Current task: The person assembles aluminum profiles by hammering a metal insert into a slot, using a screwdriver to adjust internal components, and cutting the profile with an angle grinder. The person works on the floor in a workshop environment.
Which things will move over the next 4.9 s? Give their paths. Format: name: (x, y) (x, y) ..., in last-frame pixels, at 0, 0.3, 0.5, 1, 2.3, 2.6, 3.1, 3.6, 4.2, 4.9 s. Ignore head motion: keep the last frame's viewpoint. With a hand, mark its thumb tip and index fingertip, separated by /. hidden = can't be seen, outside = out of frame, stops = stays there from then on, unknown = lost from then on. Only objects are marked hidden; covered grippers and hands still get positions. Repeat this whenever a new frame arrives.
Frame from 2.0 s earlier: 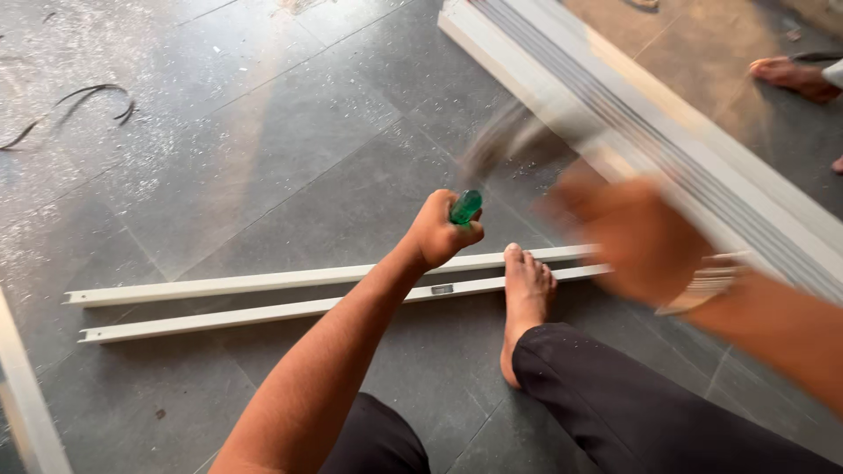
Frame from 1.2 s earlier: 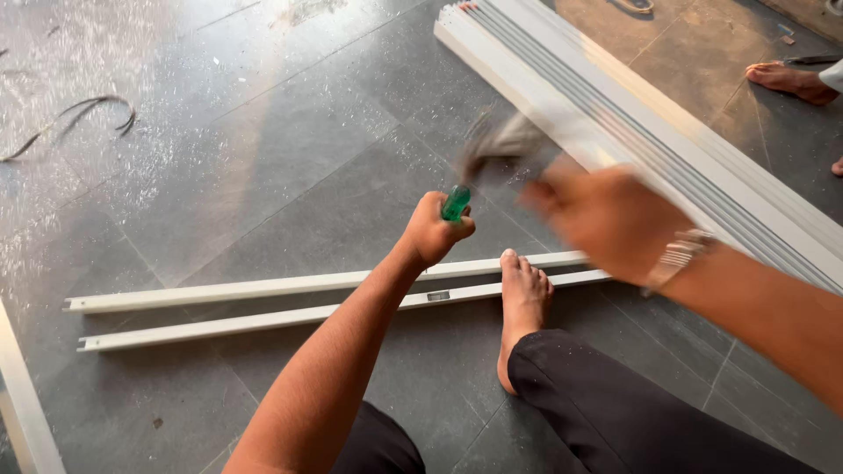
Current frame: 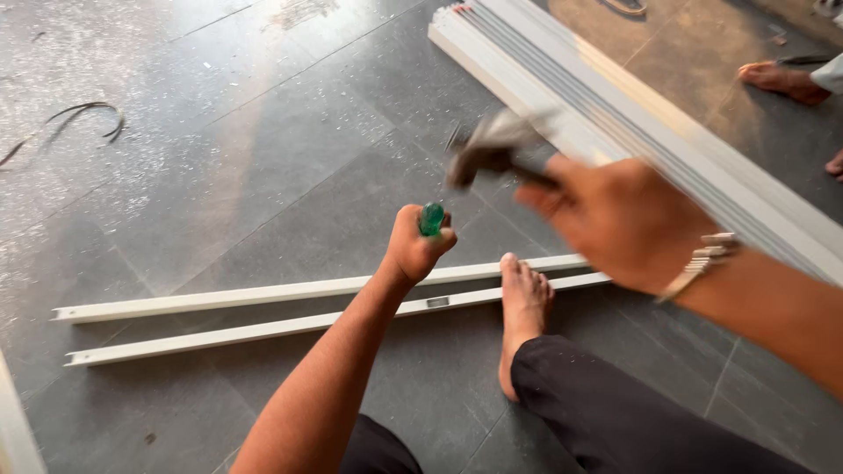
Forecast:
claw hammer: (527, 169) (533, 168) (575, 171) (645, 308) (704, 378) stops
green-handled screwdriver with yellow shaft: (429, 226) (466, 217) (462, 227) (452, 366) (679, 335) hidden hidden hidden hidden hidden
white aluminum profile with slot: (345, 284) (345, 284) (345, 284) (345, 284) (408, 287) (395, 272) outside (515, 60) outside outside
white aluminum profile with slot: (402, 308) (402, 308) (402, 308) (402, 308) (414, 298) (400, 281) outside (419, 67) (500, 11) outside
left hand: (449, 235)/(432, 244) (478, 229)/(456, 237) (481, 230)/(461, 242) (498, 379)/(472, 369) (394, 313)/(384, 282) (367, 282)/(357, 259) (446, 55)/(366, 38) (491, 106)/(409, 67) (526, 106)/(471, 61) (521, 92)/(461, 43)
right hand: (522, 195)/(555, 199) (530, 195)/(557, 199) (571, 202)/(595, 214) (630, 308)/(652, 322) (671, 326)/(708, 308) (624, 263)/(645, 243) (432, 86)/outside (454, 140)/(434, 48) (466, 114)/outside (553, 102)/outside

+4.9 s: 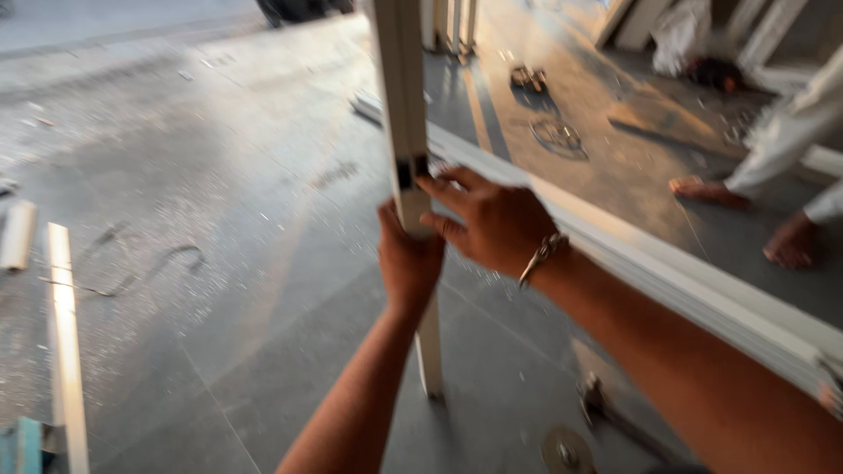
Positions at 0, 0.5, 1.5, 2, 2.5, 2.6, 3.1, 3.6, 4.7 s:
green-handled screwdriver with yellow shaft: hidden (674, 409) (624, 202) (591, 175) (558, 97) (551, 97) (534, 105) (561, 225) (557, 126)
white aluminum profile with slot: (420, 171) (395, 237) (434, 179) (438, 178) (444, 184) (447, 183) (459, 180) (415, 177) (419, 175)
white aluminum profile with slot: (404, 176) (387, 239) (418, 179) (422, 178) (427, 182) (431, 183) (442, 179) (397, 178) (402, 176)
left hand: (439, 218)/(401, 196) (413, 227)/(394, 192) (451, 182)/(418, 158) (452, 188)/(419, 162) (454, 197)/(425, 166) (456, 198)/(427, 167) (464, 196)/(435, 162) (428, 190)/(396, 163) (431, 190)/(396, 161)
right hand: (426, 221)/(418, 178) (634, 423)/(637, 413) (658, 232)/(615, 186) (640, 179)/(608, 160) (640, 91)/(653, 80) (637, 83)/(652, 77) (580, 93)/(597, 84) (588, 263)/(552, 207) (524, 131)/(550, 116)

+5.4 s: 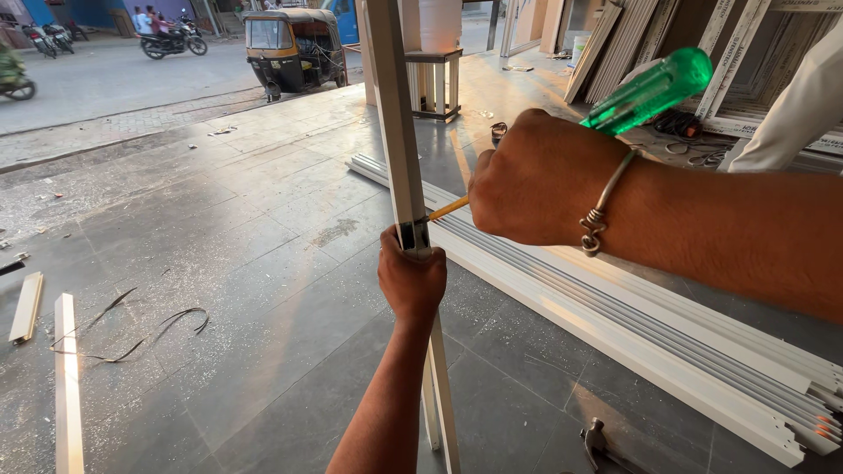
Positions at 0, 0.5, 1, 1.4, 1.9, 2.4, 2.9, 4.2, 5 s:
green-handled screwdriver with yellow shaft: (514, 178) (497, 159) (482, 160) (525, 154) (526, 175) (504, 155) (566, 240) (517, 153) (495, 146)
white aluminum profile with slot: (421, 236) (414, 237) (414, 237) (411, 245) (435, 245) (442, 250) (457, 244) (444, 241) (449, 252)
white aluminum profile with slot: (406, 237) (399, 238) (400, 238) (396, 248) (419, 247) (427, 256) (441, 249) (429, 245) (432, 258)
left hand: (435, 251)/(406, 229) (428, 254)/(401, 233) (428, 249)/(401, 230) (424, 260)/(398, 239) (442, 260)/(414, 237) (449, 265)/(423, 239) (458, 258)/(434, 231) (449, 255)/(432, 234) (454, 265)/(440, 248)
right hand: (512, 186)/(542, 175) (516, 179)/(538, 167) (507, 172)/(527, 159) (544, 153)/(570, 151) (528, 208)/(554, 213) (550, 155)/(561, 152) (563, 264)/(580, 259) (515, 182)/(527, 173) (519, 157)/(531, 147)

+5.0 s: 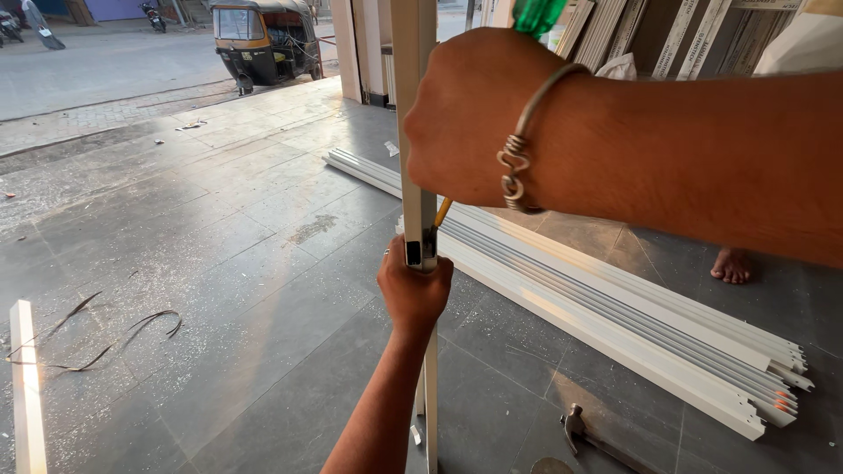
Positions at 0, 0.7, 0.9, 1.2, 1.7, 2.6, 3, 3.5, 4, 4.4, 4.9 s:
green-handled screwdriver with yellow shaft: (474, 138) (514, 152) (512, 155) (494, 153) (459, 157) (500, 157) (461, 143) (461, 146) (536, 169) (532, 200) (526, 290)
white aluminum profile with slot: (429, 246) (425, 235) (423, 237) (421, 237) (432, 231) (410, 237) (432, 240) (437, 241) (421, 243) (416, 226) (401, 228)
white aluminum profile with slot: (412, 253) (410, 239) (407, 241) (405, 241) (417, 237) (395, 243) (416, 245) (422, 246) (405, 248) (401, 229) (387, 232)
left hand: (435, 259)/(421, 242) (432, 247)/(421, 231) (429, 250)/(416, 237) (428, 250)/(416, 236) (436, 247)/(423, 230) (419, 251)/(404, 237) (437, 252)/(421, 237) (442, 255)/(428, 237) (429, 256)/(419, 249) (426, 240)/(410, 228) (415, 240)/(395, 229)
right hand: (498, 149)/(510, 139) (513, 177)/(530, 179) (523, 163)/(537, 165) (518, 159)/(535, 156) (494, 144)/(495, 119) (493, 177)/(510, 179) (478, 143)/(487, 135) (492, 156)/(489, 134) (516, 191)/(534, 184) (501, 225)/(513, 225) (497, 287)/(501, 281)

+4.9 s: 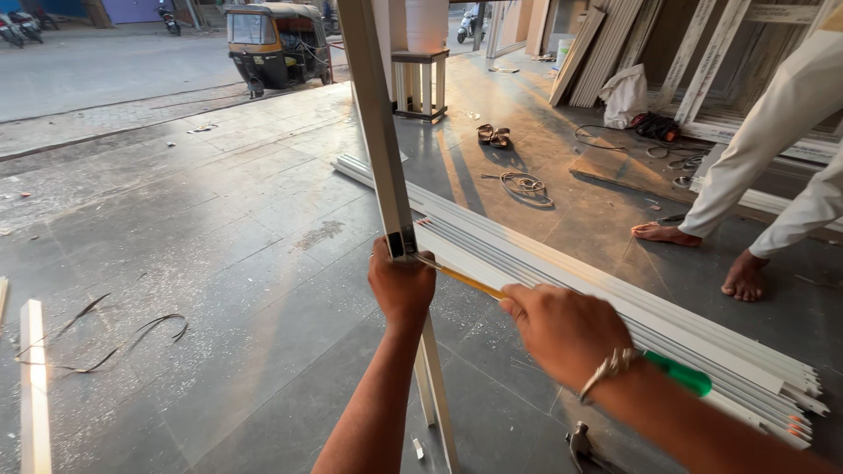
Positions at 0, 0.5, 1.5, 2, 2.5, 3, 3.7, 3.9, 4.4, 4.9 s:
green-handled screwdriver with yellow shaft: (533, 309) (565, 262) (535, 286) (474, 334) (492, 340) (502, 388) (549, 401) stops
white aluminum profile with slot: (408, 241) (414, 236) (388, 228) (377, 252) (356, 235) (277, 235) (278, 353) (285, 335) (299, 301) (303, 290)
white aluminum profile with slot: (394, 245) (401, 239) (369, 233) (359, 258) (340, 240) (258, 240) (270, 359) (278, 341) (292, 305) (296, 293)
left hand: (422, 253)/(403, 242) (427, 252)/(409, 239) (404, 237)/(384, 225) (391, 252)/(373, 239) (371, 242)/(352, 229) (295, 237)/(277, 226) (306, 365)/(293, 373) (361, 417)/(355, 419) (395, 380)/(404, 388) (373, 343)/(368, 353)
right hand: (504, 305)/(509, 298) (521, 253)/(520, 238) (518, 284)/(515, 288) (456, 342)/(456, 344) (482, 348)/(478, 341) (486, 424)/(480, 390) outside outside (447, 369)/(425, 386) (451, 391)/(443, 381)

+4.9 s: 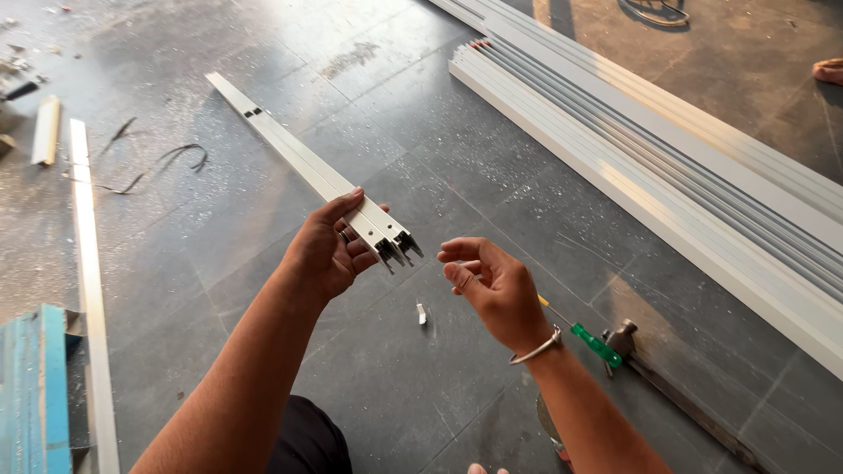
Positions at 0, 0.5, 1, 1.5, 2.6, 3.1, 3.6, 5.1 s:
green-handled screwdriver with yellow shaft: (566, 320) (566, 320) (535, 291) (568, 275) (560, 289) (617, 358) (605, 325) (437, 307)
white aluminum profile with slot: (261, 113) (225, 85) (224, 87) (241, 92) (274, 104) (287, 143) (245, 148) (480, 14)
white aluminum profile with slot: (252, 117) (208, 84) (205, 87) (226, 93) (266, 106) (278, 145) (234, 150) (227, 230)
left hand: (356, 193)/(362, 206) (273, 122)/(309, 161) (290, 135)/(321, 166) (333, 147)/(349, 171) (389, 177)/(386, 199) (418, 243)/(415, 252) (368, 257)/(367, 266) (392, 130)/(340, 92)
right hand: (447, 266)/(443, 252) (421, 256)/(416, 246) (519, 294)/(531, 269) (575, 289)/(577, 282) (604, 329)/(574, 290) (687, 400)/(650, 366) (615, 334)/(609, 316) outside/(410, 2)

